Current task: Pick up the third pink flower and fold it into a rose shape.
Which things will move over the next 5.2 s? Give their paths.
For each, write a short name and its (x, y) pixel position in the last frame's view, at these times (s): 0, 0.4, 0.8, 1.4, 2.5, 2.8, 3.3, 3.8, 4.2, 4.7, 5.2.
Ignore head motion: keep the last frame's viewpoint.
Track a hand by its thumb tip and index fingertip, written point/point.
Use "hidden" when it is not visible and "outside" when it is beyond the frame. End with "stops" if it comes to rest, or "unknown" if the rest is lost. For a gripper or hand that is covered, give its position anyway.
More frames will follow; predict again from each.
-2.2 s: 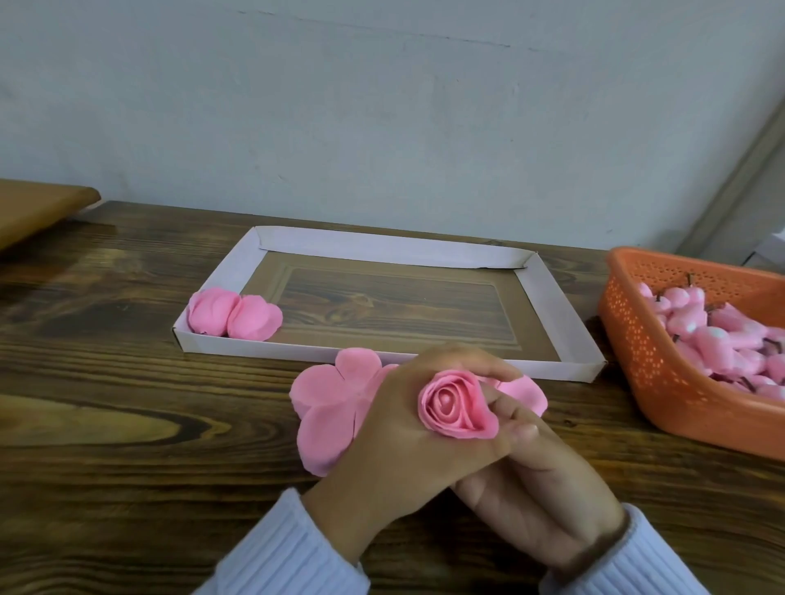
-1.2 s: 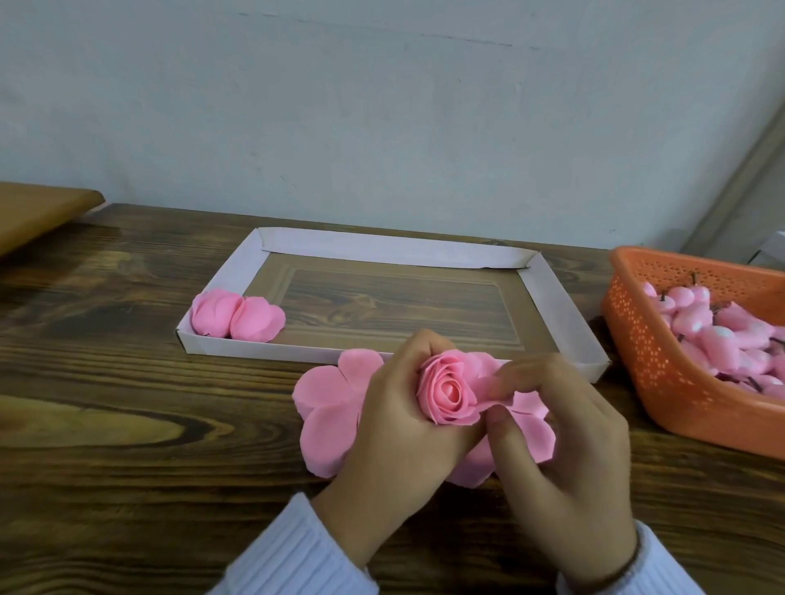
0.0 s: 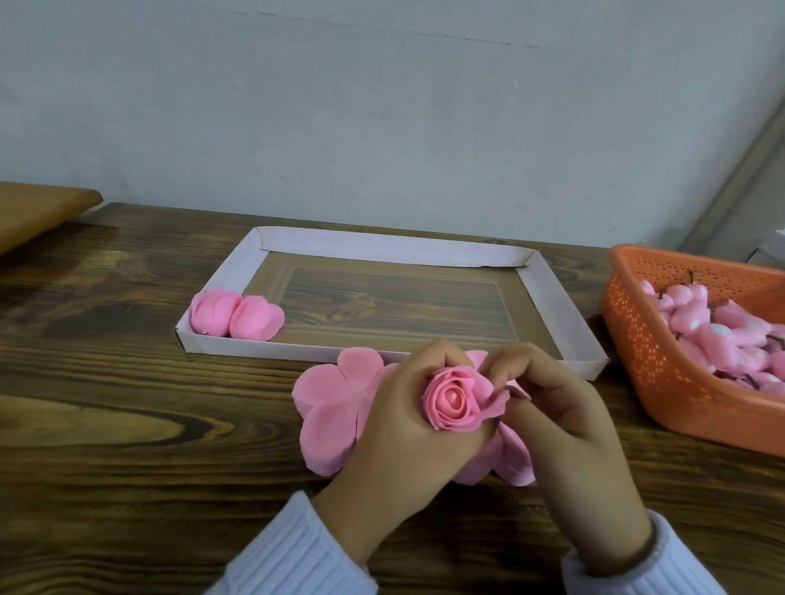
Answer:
pink foam rose: (460, 399) (462, 398) (451, 385) (442, 389) (456, 405) (446, 400) (447, 404) (452, 399) (462, 414) (445, 392) (438, 397)
left hand: (516, 403)/(482, 393) (522, 404)/(484, 384) (500, 393)/(497, 365) (515, 412)/(499, 393) (531, 413)/(529, 391) (514, 394)/(525, 367) (513, 401)/(523, 375) (486, 390)/(499, 357) (510, 390)/(504, 342) (505, 386)/(511, 383) (504, 381)/(516, 368)
right hand: (492, 403)/(483, 403) (499, 400)/(485, 393) (480, 383)/(489, 354) (472, 386)/(408, 392) (456, 387)/(409, 367) (471, 385)/(402, 376) (449, 391)/(400, 381) (481, 387)/(435, 371) (452, 418)/(442, 413) (447, 385)/(407, 388) (452, 397)/(405, 379)

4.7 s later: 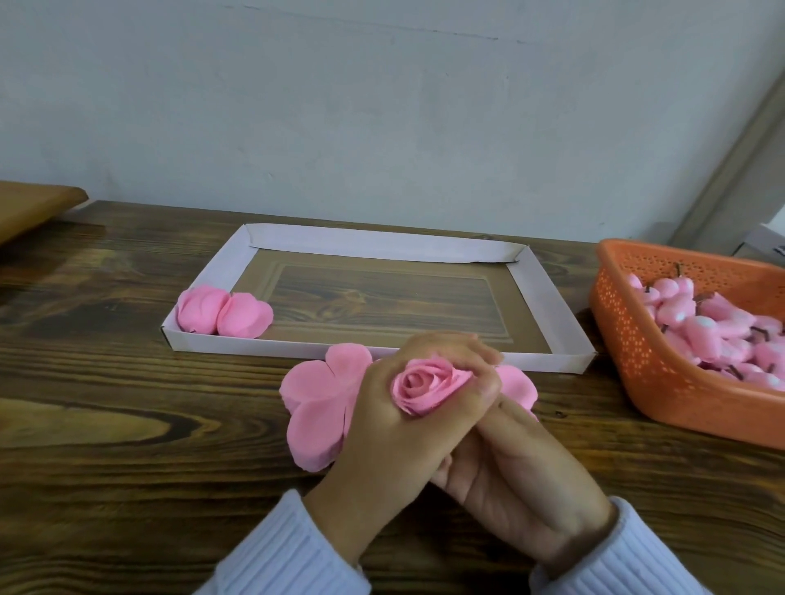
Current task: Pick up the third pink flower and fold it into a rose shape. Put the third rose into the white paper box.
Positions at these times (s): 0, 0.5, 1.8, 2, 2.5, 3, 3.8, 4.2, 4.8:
pink foam rose: (429, 385) (422, 391) (436, 368) (464, 338) (391, 265) (291, 307) (271, 319) (275, 319) (283, 318)
left hand: (488, 378)/(494, 375) (487, 373)/(499, 361) (487, 366)/(480, 336) (484, 364)/(431, 325) (403, 254)/(366, 288) (299, 296)/(307, 293) (297, 292)/(271, 310) (398, 263)/(400, 274) (405, 366)/(421, 365)
right hand: (432, 379)/(393, 382) (436, 390)/(390, 374) (454, 373)/(405, 362) (470, 362)/(457, 339) (480, 373)/(473, 345) (485, 377)/(468, 357) (484, 375)/(478, 367) (518, 360)/(519, 358) (626, 298)/(610, 270)

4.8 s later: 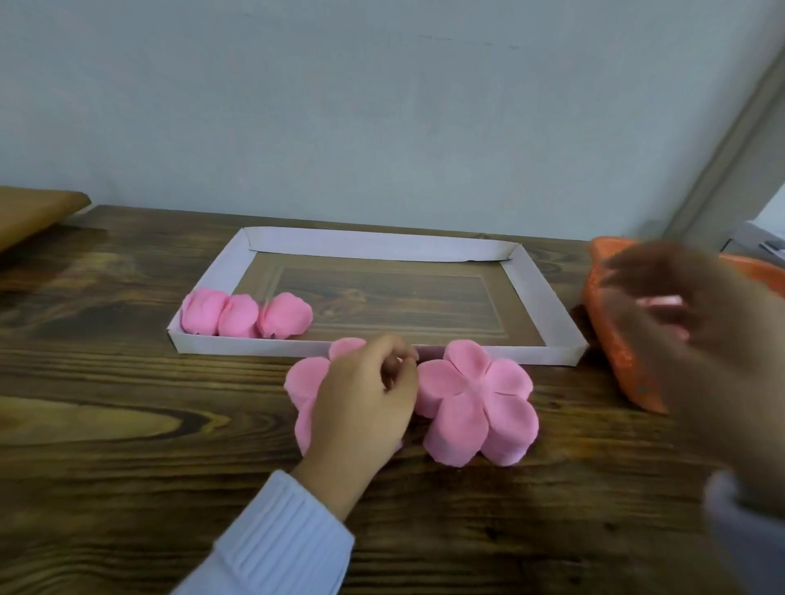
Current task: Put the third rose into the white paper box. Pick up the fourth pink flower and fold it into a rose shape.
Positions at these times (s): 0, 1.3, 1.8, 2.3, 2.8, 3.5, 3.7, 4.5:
pink foam rosebud with stem: hidden (655, 272) (533, 353) (507, 373) (500, 374) (489, 383) (495, 390) (447, 368)
pink five-petal foam sheet: (476, 391) (477, 389) (479, 385) (465, 362) (485, 363) (500, 375) (508, 381) (447, 357)
left hand: (407, 360)/(422, 359) (433, 373)/(439, 362) (421, 339)/(411, 364) (415, 329)/(413, 362) (447, 340)/(443, 372) (450, 338)/(458, 297) (463, 343)/(471, 318) (480, 363)/(470, 348)
right hand: (612, 290)/(597, 264) (655, 263)/(664, 248) (524, 347)/(528, 330) (485, 371)/(489, 354) (485, 380)/(485, 353) (488, 385)/(477, 358) (483, 400)/(469, 359) (517, 326)/(501, 326)

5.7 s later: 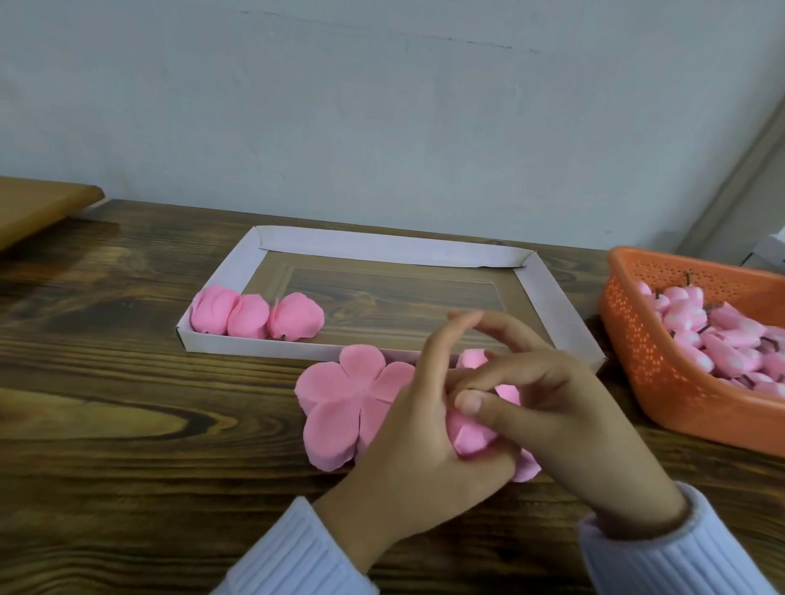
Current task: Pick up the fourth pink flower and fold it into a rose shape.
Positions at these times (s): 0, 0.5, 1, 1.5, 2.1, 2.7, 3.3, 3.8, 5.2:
pink foam rosebud with stem: (472, 423) (471, 395) (525, 362) (533, 363) (524, 366) (522, 370) (497, 381) (490, 385) (474, 383)
pink five-petal foam sheet: (472, 423) (471, 395) (525, 362) (533, 363) (524, 366) (522, 370) (497, 381) (490, 385) hidden
pink five-petal foam sheet: (358, 396) (358, 396) (358, 396) (361, 394) (363, 394) (357, 367) (426, 345) (446, 347) (472, 380)
left hand: (511, 440)/(485, 314) (505, 417)/(503, 340) (497, 428)/(465, 293) (318, 373)/(332, 367) (311, 370)/(320, 370) (311, 309)/(320, 345) (408, 303)/(420, 318) (396, 303)/(427, 329) (449, 328)/(446, 292)
right hand: (448, 409)/(440, 411) (474, 381)/(446, 331) (474, 361)/(463, 359) (496, 356)/(494, 362) (489, 359)/(487, 361) (491, 349)/(511, 331) (457, 379)/(484, 353) (451, 382)/(482, 363) (484, 366)/(489, 342)

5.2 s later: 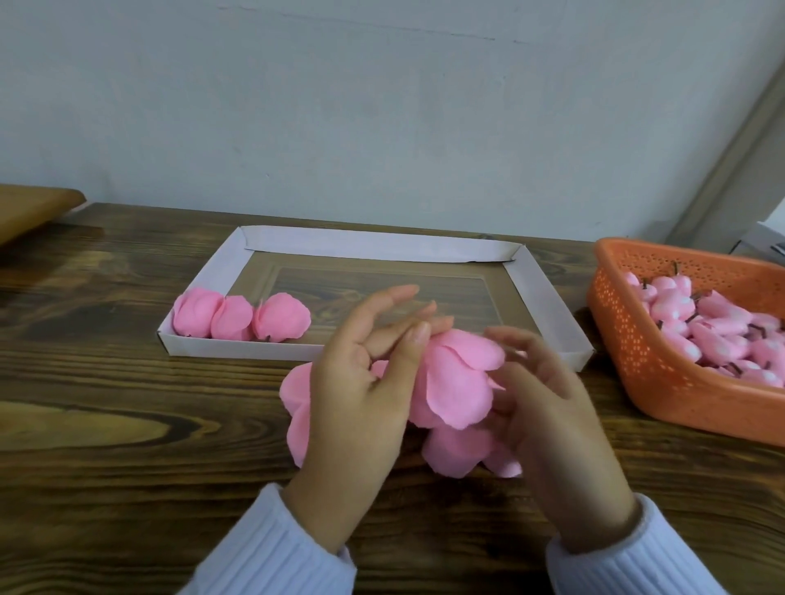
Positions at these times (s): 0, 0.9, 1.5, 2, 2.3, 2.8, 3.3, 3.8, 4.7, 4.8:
pink foam rosebud with stem: (456, 379) (470, 392) (453, 375) (460, 395) (459, 423) (467, 406) (469, 387) (485, 371) (432, 380) (432, 381)
pink five-petal foam sheet: (451, 377) (470, 392) (453, 375) (460, 395) (459, 423) (467, 406) (469, 387) (485, 371) hidden hidden
left hand: (428, 324)/(425, 288) (492, 360)/(477, 301) (495, 372)/(484, 340) (500, 406)/(491, 347) (508, 427)/(482, 293) (516, 441)/(501, 322) (494, 421)/(484, 330) (513, 431)/(470, 308) (509, 402)/(484, 370) (507, 396)/(484, 369)
right hand: (467, 362)/(473, 337) (425, 417)/(452, 310) (450, 447)/(449, 304) (457, 375)/(454, 349) (437, 399)/(432, 390) (477, 371)/(465, 369) (499, 349)/(489, 358) (492, 369)/(471, 340) (444, 375)/(392, 359) (438, 377)/(389, 361)

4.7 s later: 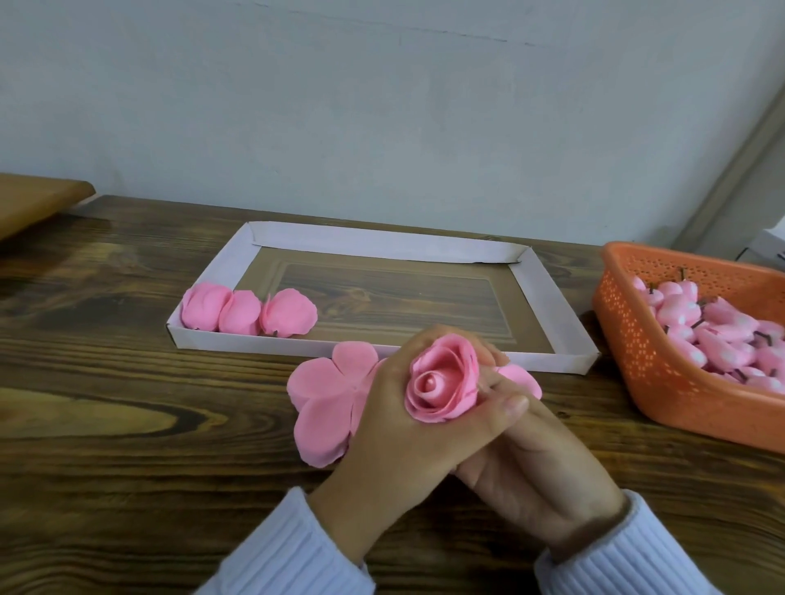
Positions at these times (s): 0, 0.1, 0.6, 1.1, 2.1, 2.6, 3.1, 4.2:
pink foam rosebud with stem: (442, 378) (441, 379) (437, 376) (454, 388) (433, 381) (455, 395) (437, 367) (440, 351)
left hand: (519, 401)/(494, 369) (517, 396)/(494, 368) (500, 378)/(502, 347) (517, 404)/(507, 368) (504, 388)/(496, 374) (516, 411)/(496, 368) (486, 389)/(465, 362) (466, 398)/(459, 323)
right hand: (453, 373)/(401, 356) (447, 375)/(398, 358) (469, 370)/(408, 346) (448, 378)/(410, 362) (462, 367)/(399, 352) (455, 380)/(421, 353) (459, 391)/(454, 383) (455, 384)/(461, 372)

